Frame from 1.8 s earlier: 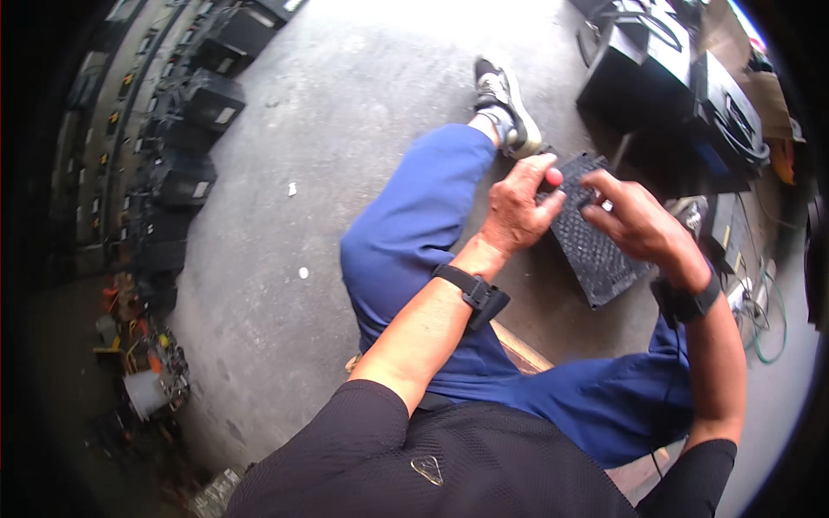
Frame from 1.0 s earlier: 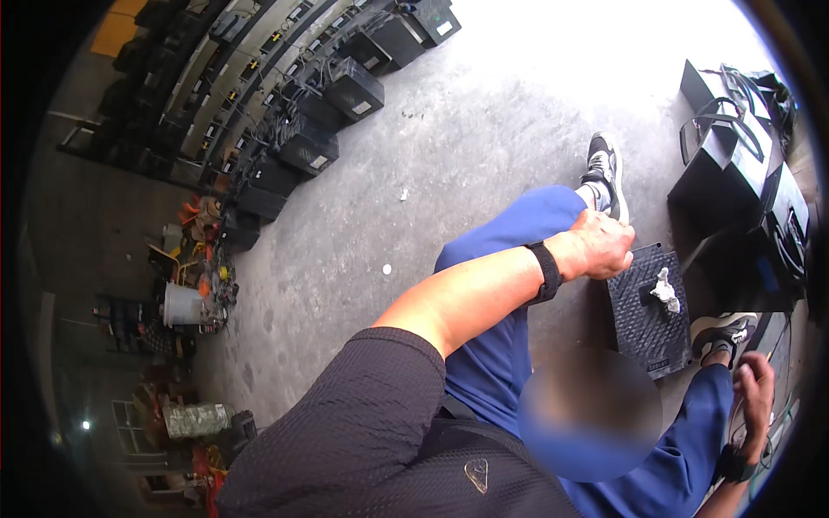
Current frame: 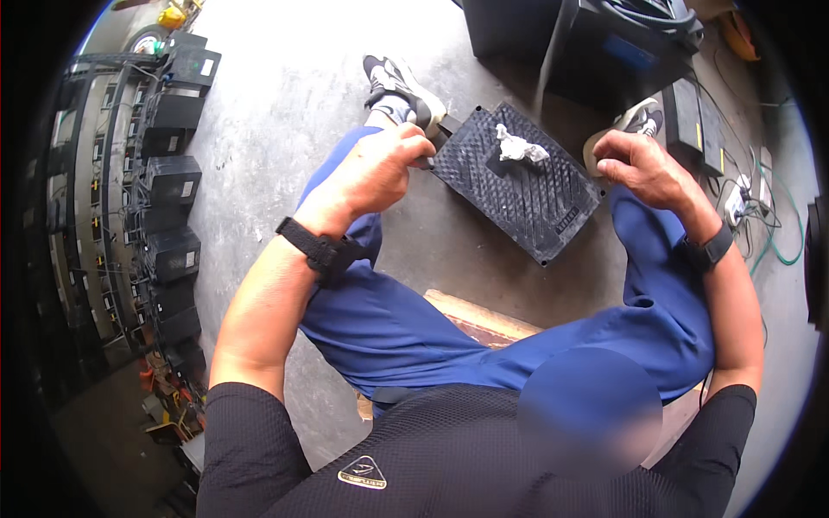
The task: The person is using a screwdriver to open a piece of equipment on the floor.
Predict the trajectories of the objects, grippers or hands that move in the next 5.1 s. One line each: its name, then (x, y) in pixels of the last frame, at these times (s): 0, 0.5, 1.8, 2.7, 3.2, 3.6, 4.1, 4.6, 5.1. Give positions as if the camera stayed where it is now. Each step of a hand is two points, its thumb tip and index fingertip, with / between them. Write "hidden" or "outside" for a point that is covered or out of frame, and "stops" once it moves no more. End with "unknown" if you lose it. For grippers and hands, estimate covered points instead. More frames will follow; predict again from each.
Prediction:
black and red screwdriver: (426, 162) (427, 166) hidden (447, 165) (448, 160) (449, 159) (446, 164) (442, 168) (433, 162)
left hand: (405, 163)/(430, 156) (416, 169)/(427, 159) (423, 161)/(423, 149) (460, 170)/(447, 153) (464, 161)/(453, 146) (462, 158)/(457, 147) (466, 153)/(460, 149) (462, 166)/(456, 161) (459, 165)/(454, 161)
right hand: (604, 167)/(600, 157) (605, 167)/(600, 159) (609, 166)/(605, 162) (445, 172)/(444, 153) (441, 157)/(442, 148) (443, 156)/(443, 148) (449, 152)/(446, 142) (438, 165)/(426, 151) (425, 168)/(437, 155)

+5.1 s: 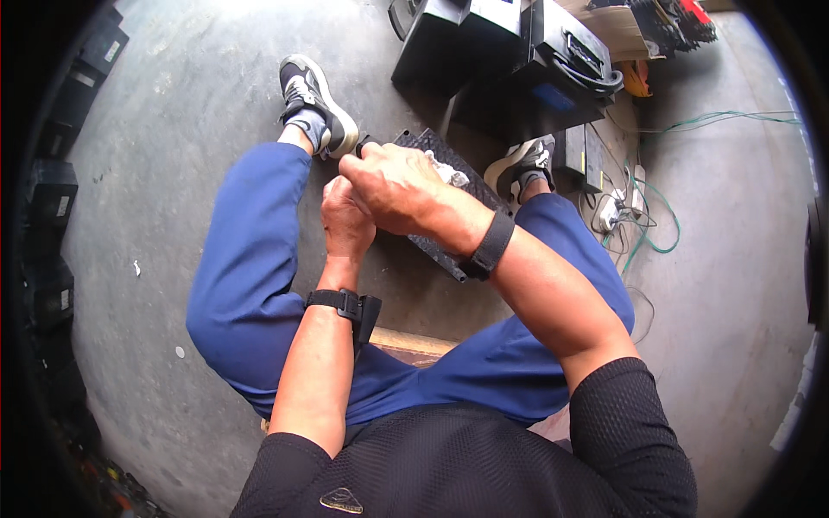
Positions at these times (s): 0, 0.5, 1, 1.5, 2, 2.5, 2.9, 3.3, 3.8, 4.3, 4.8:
left hand: (373, 186)/(368, 183) (376, 200)/(354, 180) (395, 201)/(360, 186) stops
right hand: (352, 188)/(363, 175) (359, 178)/(363, 157) (372, 185)/(362, 170) (373, 181)/(387, 162) (367, 178)/(367, 160) (369, 178)/(376, 162) (366, 180)/(375, 167) (363, 182)/(357, 175) (376, 180)/(375, 160) (361, 192)/(360, 175) (364, 182)/(360, 166)

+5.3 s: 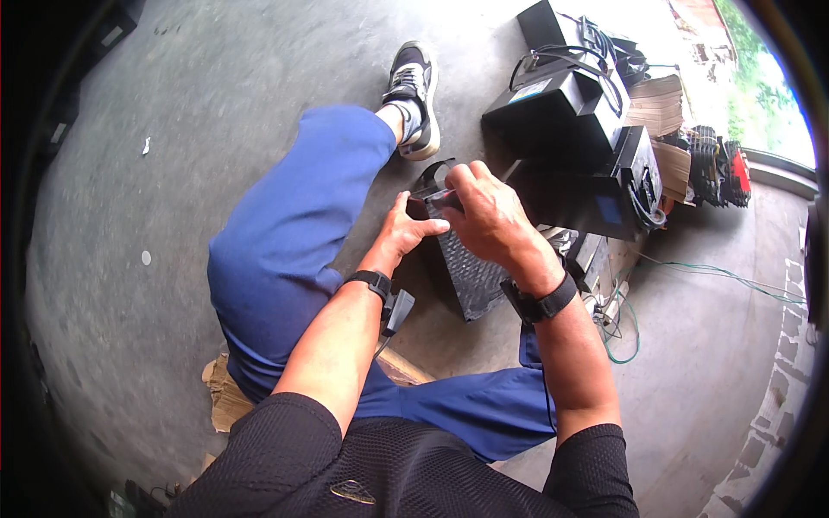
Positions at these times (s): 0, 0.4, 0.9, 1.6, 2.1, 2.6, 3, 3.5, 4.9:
black and red screwdriver: (447, 198) (447, 199) (444, 200) (437, 199) (432, 195) (428, 195) (434, 198) (442, 201) (433, 199)
left hand: (446, 229)/(405, 193) (446, 230)/(405, 193) (445, 229)/(402, 193) (434, 227)/(406, 194) (430, 227)/(408, 195) (429, 226)/(408, 193) (430, 226)/(405, 193) stops
right hand: (448, 206)/(458, 188) (447, 209)/(456, 189) (446, 208)/(451, 191) (438, 207)/(450, 189) (435, 206)/(443, 186) (435, 208)/(440, 188) (431, 201)/(442, 184) (447, 205)/(445, 180) (450, 206)/(444, 184)

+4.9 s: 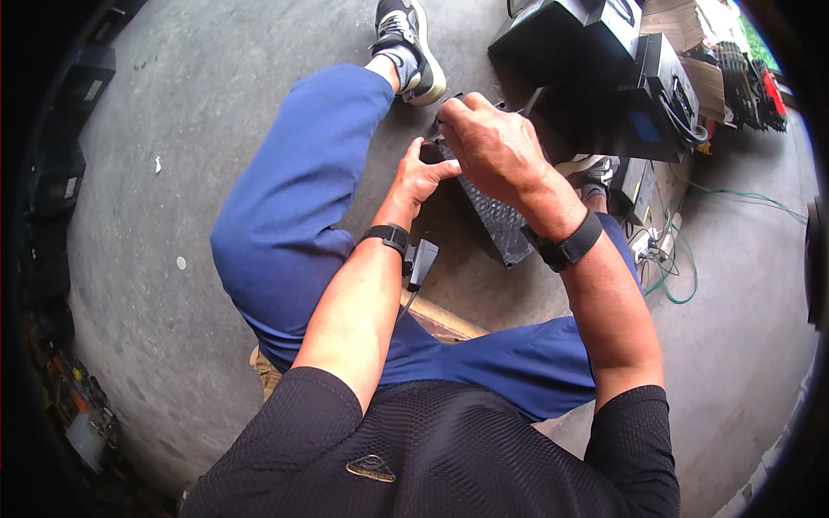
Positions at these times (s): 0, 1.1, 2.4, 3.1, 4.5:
black and red screwdriver: (442, 137) (444, 132) (448, 132) (448, 128) (458, 128)

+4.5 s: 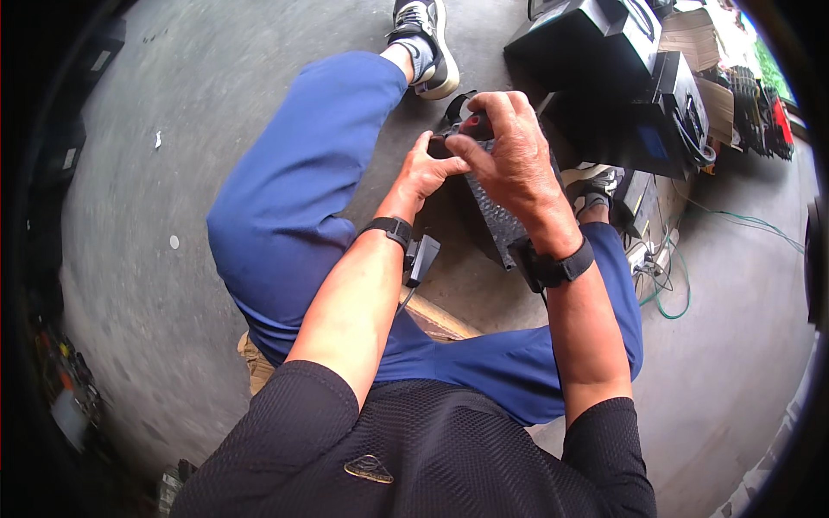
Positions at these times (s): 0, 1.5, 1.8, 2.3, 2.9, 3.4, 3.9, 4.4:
black and red screwdriver: (471, 126) (475, 128) (477, 126) (483, 128) (512, 126) (484, 132) (467, 129) (464, 129)
right hand: (465, 140)/(475, 106) (474, 140)/(473, 112) (463, 143)/(478, 108) (469, 141)/(481, 111) (507, 136)/(527, 107) (474, 144)/(490, 114) (460, 142)/(474, 111) (454, 139)/(473, 115)

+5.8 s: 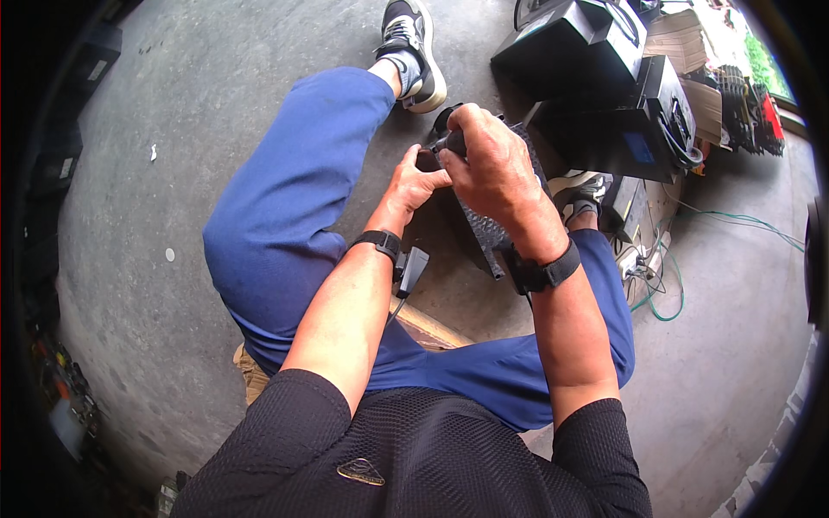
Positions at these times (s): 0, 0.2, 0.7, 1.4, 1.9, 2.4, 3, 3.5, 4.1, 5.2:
black and red screwdriver: (451, 142) (456, 138) (451, 150) (453, 148) (459, 146) (455, 142) (465, 141) (464, 141) (470, 138) (476, 138)
left hand: (456, 178)/(422, 149) (457, 179)/(422, 149) (456, 178)/(422, 150) (458, 177)/(420, 150) (457, 180)/(424, 151) (467, 176)/(426, 147) (472, 156)/(462, 123) (476, 146)/(468, 123) (481, 146)/(471, 121) (485, 147)/(476, 125)
right hand: (448, 154)/(457, 128) (448, 149)/(461, 124) (447, 160)/(459, 135) (446, 159)/(461, 131) (456, 153)/(462, 131) (463, 150)/(459, 123) (459, 145)/(456, 115) (458, 148)/(473, 130) (470, 148)/(477, 130) (483, 154)/(482, 129)

